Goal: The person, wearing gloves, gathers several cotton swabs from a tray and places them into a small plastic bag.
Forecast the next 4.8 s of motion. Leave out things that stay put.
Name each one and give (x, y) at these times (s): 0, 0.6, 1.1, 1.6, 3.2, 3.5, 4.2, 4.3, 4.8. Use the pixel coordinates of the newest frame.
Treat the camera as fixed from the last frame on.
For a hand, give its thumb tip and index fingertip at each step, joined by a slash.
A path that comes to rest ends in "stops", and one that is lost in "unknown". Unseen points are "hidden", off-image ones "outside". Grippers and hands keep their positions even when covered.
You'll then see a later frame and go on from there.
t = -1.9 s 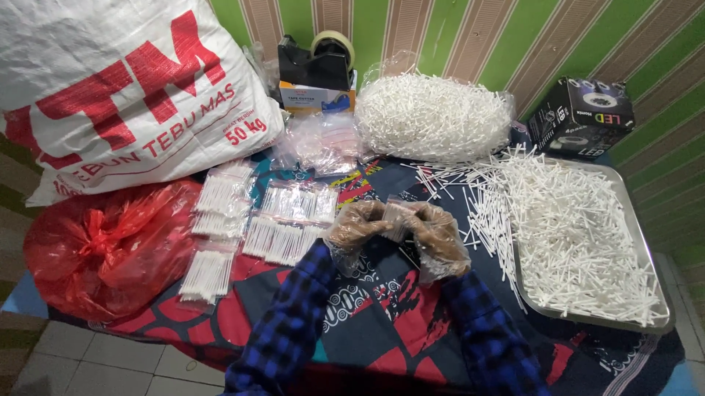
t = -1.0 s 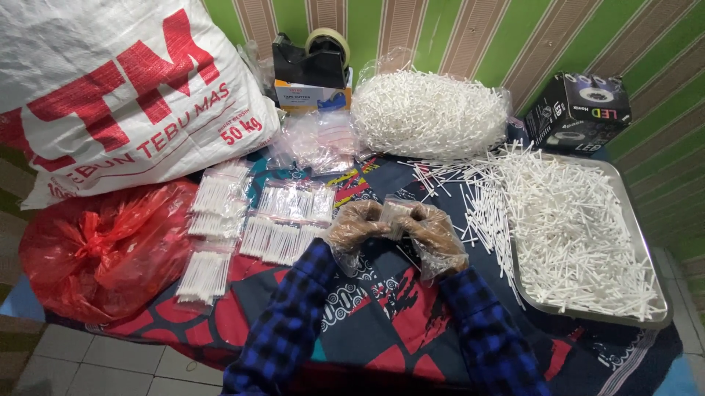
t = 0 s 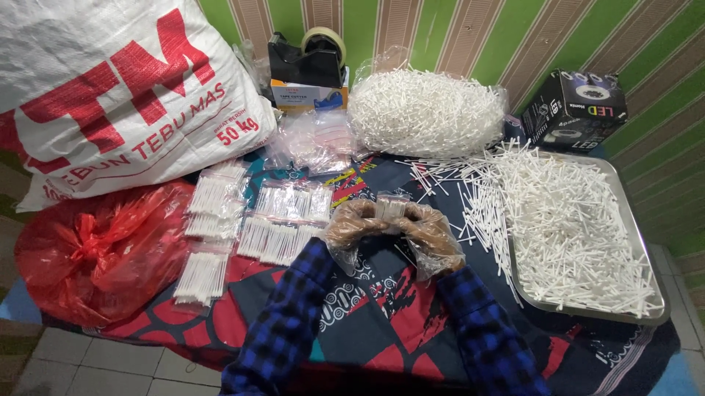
small clear bag of cotton swabs: (390, 212) (397, 218) (394, 220) (390, 229) (352, 196) (304, 193) (282, 192) stops
left hand: (394, 223)/(389, 211) (396, 222)/(394, 218) (395, 225)/(390, 218) (392, 217)/(387, 213) (341, 168)/(339, 168) (264, 173)/(265, 166) (281, 170)/(276, 172) (281, 167)/(275, 170) (277, 163)/(273, 166)
right hand: (378, 217)/(377, 211) (384, 202)/(391, 201) (390, 203)/(392, 204) (397, 209)/(393, 211) (353, 223)/(370, 174) (327, 216)/(313, 204) (280, 213)/(282, 207) (280, 213)/(283, 207) (280, 203)/(287, 205)

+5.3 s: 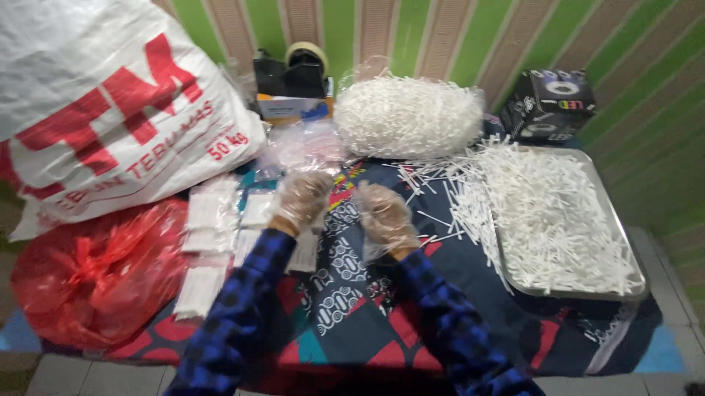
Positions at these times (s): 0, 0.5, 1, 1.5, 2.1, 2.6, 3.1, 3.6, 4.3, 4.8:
small bunch of white cotton swabs: hidden hidden hidden hidden (456, 205) (401, 206) (390, 205) (404, 213) (405, 207) (388, 206)
left hand: (324, 187)/(326, 186) (413, 200)/(415, 179) (413, 209)/(416, 204) (421, 212)/(431, 214) (406, 204)/(412, 200) (414, 205)/(412, 201) (398, 205)/(399, 200) (421, 218)/(418, 207) (417, 211)/(411, 202) (401, 204)/(395, 195)
right hand: (353, 200)/(355, 196) (468, 229)/(467, 232) (444, 213)/(459, 212) (435, 209)/(444, 202) (430, 208)/(445, 196) (417, 212)/(424, 202) (399, 216)/(400, 210) (407, 204)/(411, 191) (424, 194)/(427, 192) (396, 220)/(396, 220)

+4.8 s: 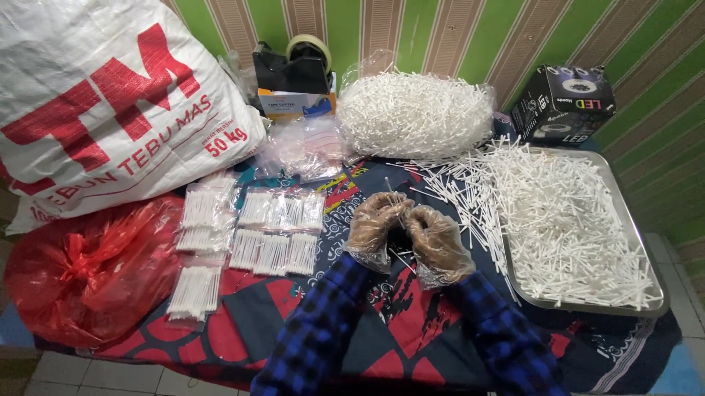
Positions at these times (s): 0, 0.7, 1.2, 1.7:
left hand: (409, 203)/(403, 193) (417, 214)/(418, 207) (411, 209)/(406, 200) (404, 206)/(402, 201)
right hand: (403, 219)/(403, 219) (414, 196)/(418, 195) (426, 221)/(436, 224) (430, 210)/(438, 228)

